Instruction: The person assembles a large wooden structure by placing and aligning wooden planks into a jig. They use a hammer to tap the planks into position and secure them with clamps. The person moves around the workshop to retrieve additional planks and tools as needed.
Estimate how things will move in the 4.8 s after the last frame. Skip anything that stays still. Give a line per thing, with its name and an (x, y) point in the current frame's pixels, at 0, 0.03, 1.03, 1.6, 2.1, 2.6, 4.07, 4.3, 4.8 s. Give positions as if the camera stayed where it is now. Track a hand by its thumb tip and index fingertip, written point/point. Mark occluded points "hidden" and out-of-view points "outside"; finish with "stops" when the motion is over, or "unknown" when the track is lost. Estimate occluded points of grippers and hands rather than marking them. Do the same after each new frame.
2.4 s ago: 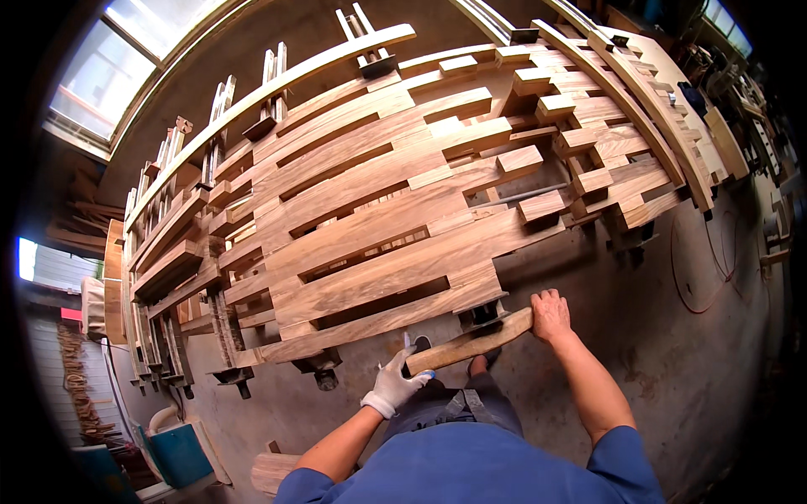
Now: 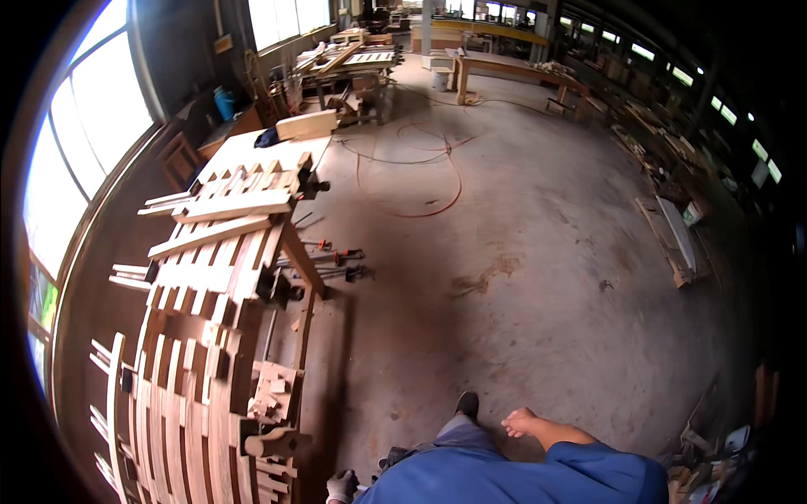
claw hammer with wooden handle: hidden hidden hidden (270, 198) (270, 198) (270, 198) (201, 302) (191, 316) (184, 350)
left hand: (347, 468)/(352, 473) (348, 463)/(352, 467) (427, 324)/(420, 333) (419, 282)/(416, 293) (462, 321)/(465, 331) (437, 368)/(436, 364) (220, 424)/(209, 432) (222, 445)/(216, 455) (211, 430)/(199, 436)
right hand: (501, 425)/(504, 427) (501, 420)/(505, 422) (535, 338)/(535, 343) (511, 242)/(512, 246) (375, 188)/(376, 191) (294, 206)/(295, 205) (246, 299)/(253, 298) (235, 318)/(242, 317) (218, 340)/(227, 331)

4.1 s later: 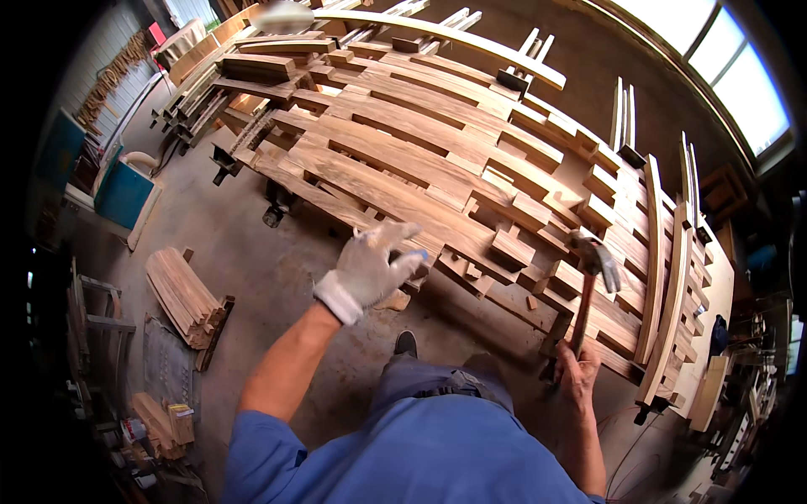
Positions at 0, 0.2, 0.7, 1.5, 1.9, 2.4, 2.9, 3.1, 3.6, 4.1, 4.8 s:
claw hammer with wooden handle: (586, 292) (575, 271) (539, 215) (508, 184) (506, 183) (513, 170) (506, 191) (512, 175) (507, 188) stops
left hand: (422, 259)/(417, 232) (410, 217)/(403, 198) (439, 196)/(435, 173) (457, 197)/(452, 162) unknown
right hand: (566, 343)/(564, 349) (550, 322)/(548, 330) (538, 268)/(545, 283) (515, 233)/(525, 237) (514, 233)/(526, 236) (518, 222)/(529, 226) (514, 237)/(525, 242) (518, 226)/(529, 232) (516, 236)/(528, 241) (513, 241)/(527, 246) (515, 242)/(527, 247)

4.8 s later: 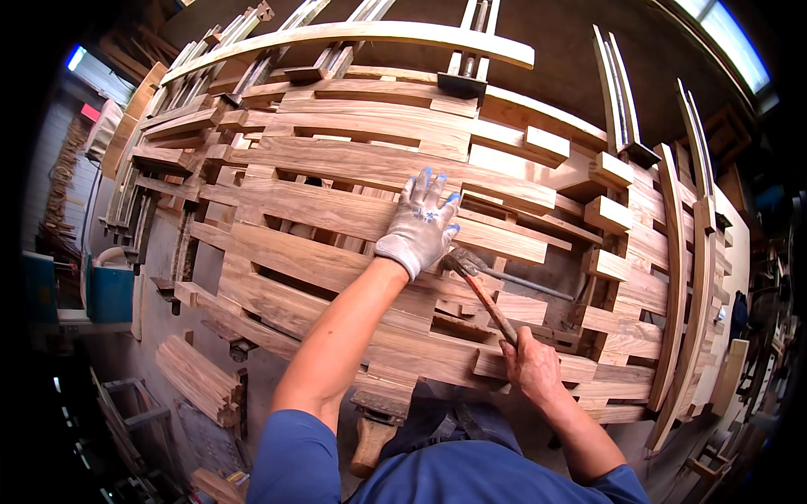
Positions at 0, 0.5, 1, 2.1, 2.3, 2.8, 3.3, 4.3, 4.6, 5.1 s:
claw hammer with wooden handle: (484, 297) (505, 247) (498, 234) (502, 164) (496, 172) (495, 179) (497, 179) (508, 172) (508, 168) (371, 268)
left hand: (455, 228)/(455, 198) (411, 226)/(387, 189) (415, 227)/(388, 192) (412, 231)/(388, 196) (413, 231)/(388, 196) (413, 232)/(387, 198) (414, 232)/(388, 198) (430, 219)/(403, 189) (432, 244)/(408, 207) (406, 425)/(394, 395)
right hand: (504, 345)/(520, 345) (519, 300)/(537, 303) (521, 275)/(539, 276) (520, 207)/(537, 215) (517, 212)/(534, 217) (513, 220)/(530, 228) (515, 219)/(533, 226) (530, 208)/(543, 213) (529, 201)/(543, 206) (419, 291)/(433, 279)

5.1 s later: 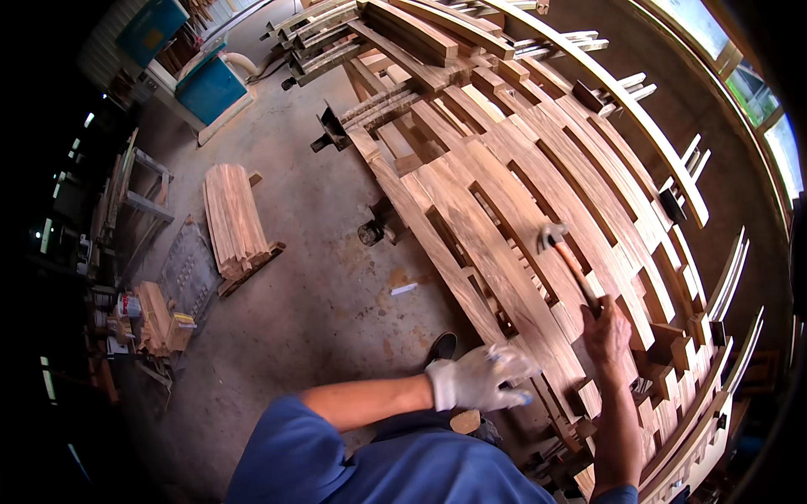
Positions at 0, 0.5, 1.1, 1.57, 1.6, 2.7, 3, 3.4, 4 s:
claw hammer with wooden handle: (574, 268) (535, 258) (534, 267) (534, 267) (534, 267) (534, 267) (534, 267) (534, 267) (543, 276)
wooden clamp handle bar: (465, 421) (471, 408) (476, 394) (453, 366) (454, 365) (459, 383) (458, 394) (470, 391) (470, 391)
left hand: (521, 400)/(534, 370) (494, 426)/(511, 405) (508, 436)/(505, 434) (502, 441)/(502, 435) (501, 442)/(501, 436) (421, 323)/(434, 323) (449, 358)/(465, 352) (506, 340)/(503, 324) (489, 337)/(506, 340)
right hand: (584, 309)/(599, 307) (541, 310)/(554, 292) (537, 383)/(536, 372) (535, 426)/(540, 416) (531, 429)/(536, 419) (514, 417)/(502, 426) (508, 418)/(496, 426) (548, 358)/(561, 358) (544, 324)/(553, 330)

